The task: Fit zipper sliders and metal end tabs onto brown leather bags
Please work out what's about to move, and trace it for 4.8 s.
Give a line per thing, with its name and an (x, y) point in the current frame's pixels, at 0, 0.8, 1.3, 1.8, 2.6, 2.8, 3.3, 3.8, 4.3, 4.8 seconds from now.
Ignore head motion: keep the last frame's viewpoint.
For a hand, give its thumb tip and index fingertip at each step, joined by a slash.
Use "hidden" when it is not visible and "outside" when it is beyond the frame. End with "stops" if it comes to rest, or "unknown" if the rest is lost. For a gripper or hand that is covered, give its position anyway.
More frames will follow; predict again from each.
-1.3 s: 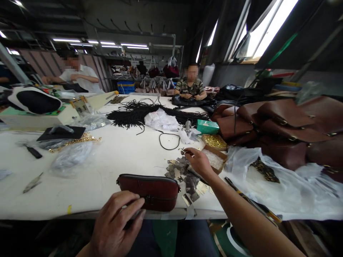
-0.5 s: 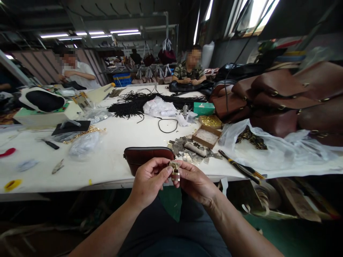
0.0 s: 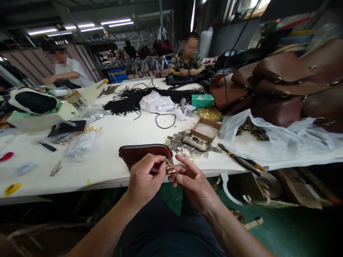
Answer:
brass metal clasp: (169, 167) (169, 177) (167, 176) (156, 172) (145, 159) (144, 159) (142, 160) (142, 159) (144, 158) (148, 160)
left hand: (164, 163)/(166, 160) (166, 168)/(169, 156) (165, 181)/(166, 170) (144, 168)/(144, 157) (134, 154)/(143, 151) (135, 155)/(143, 153) (134, 161)/(144, 156) (135, 160)/(140, 158) (137, 160)/(140, 158) (138, 160)/(144, 158)
right hand: (176, 177)/(175, 156) (174, 179)/(173, 180) (170, 179)/(170, 180) (156, 174)/(159, 177) (145, 161)/(145, 164) (145, 160)/(145, 163) (143, 161)/(145, 165) (143, 160)/(145, 164) (145, 159)/(147, 163) (146, 160)/(150, 161)

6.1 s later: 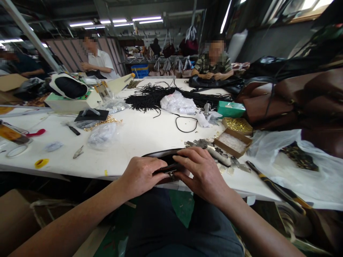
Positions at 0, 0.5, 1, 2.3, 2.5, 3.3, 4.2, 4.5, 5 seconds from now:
brown leather zip bag: (167, 166) (163, 167) (163, 171) (159, 200) (157, 195) (167, 194) (167, 168) (159, 168) (167, 187)
brass metal clasp: (171, 174) (168, 176) (168, 180) (163, 176) (167, 172) (173, 175) (171, 180) hidden hidden
left hand: (168, 173)/(167, 169) (166, 172)/(167, 169) (164, 175)/(163, 172) (159, 172)/(161, 169) (161, 174)/(165, 171) (170, 176)/(174, 170) (163, 180)/(170, 176) (166, 195)/(171, 184) (182, 193)/(189, 191)
right hand: (177, 171)/(173, 160) (172, 172)/(168, 171) (171, 177)/(166, 172) (171, 172)/(170, 171) (169, 174)/(170, 177) (177, 173)/(177, 185) (176, 176)/(174, 179) (175, 177)/(176, 178) (189, 186)/(185, 186)

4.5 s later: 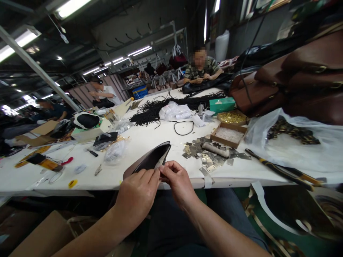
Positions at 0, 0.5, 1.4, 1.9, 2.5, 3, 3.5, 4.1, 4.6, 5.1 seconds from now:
brown leather zip bag: (150, 163) (166, 182) (164, 189) (163, 189) stops
small silver backing plate: hidden hidden hidden (203, 169) (177, 182) (177, 182) (179, 183) (178, 184) stops
cylindrical metal pressing tool: (216, 150) (216, 150) (216, 150) (216, 150) (216, 150) (216, 150) (216, 150) (210, 142) (176, 166) (173, 170)
left hand: (158, 182)/(161, 174) (179, 185)/(186, 183) (174, 194)/(178, 188) (171, 200)/(175, 188) (171, 197)/(175, 187) (170, 194)/(176, 189) stops
right hand: (161, 166)/(165, 169) (184, 178)/(183, 180) (183, 183)/(189, 188) (200, 171)/(200, 170) (177, 183)/(178, 182) (178, 181)/(177, 180) (182, 180)/(181, 177) (205, 145)/(206, 141) (172, 154)/(177, 163) (171, 166)/(175, 173)

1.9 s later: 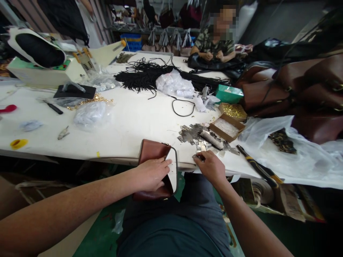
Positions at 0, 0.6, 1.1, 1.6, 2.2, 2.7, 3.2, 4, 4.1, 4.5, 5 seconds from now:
brown leather zip bag: (155, 170) (154, 169) (155, 168) (155, 169) (156, 168) (155, 167) (153, 168) (154, 168) (154, 169) (156, 171) (185, 194)
small silver backing plate: (200, 157) (172, 166) (171, 165) (173, 167) (173, 167) (171, 168) (170, 168) (172, 168) (172, 169) (174, 169) (180, 182)
cylindrical metal pressing tool: (212, 140) (212, 140) (212, 140) (212, 140) (213, 130) (179, 151) (181, 158) (207, 143) (209, 139) (229, 148) (229, 148)
left hand: (163, 182)/(168, 171) (163, 180)/(169, 170) (164, 177)/(169, 172) (164, 175)/(171, 171) (163, 175)/(172, 172) (165, 175)/(170, 171) (164, 175)/(171, 172) (164, 172)/(167, 173) (166, 171)/(167, 173) (168, 172)/(168, 173) (175, 183)/(170, 183)
right hand: (197, 158)/(196, 157) (172, 167)/(172, 165) (173, 165)/(171, 163) (177, 164)/(176, 161) (210, 133)/(211, 129) (178, 137)/(180, 147) (177, 152)/(180, 159) (198, 139)/(202, 146) (202, 138)/(208, 138) (175, 180)/(173, 181) (188, 179)/(183, 183)

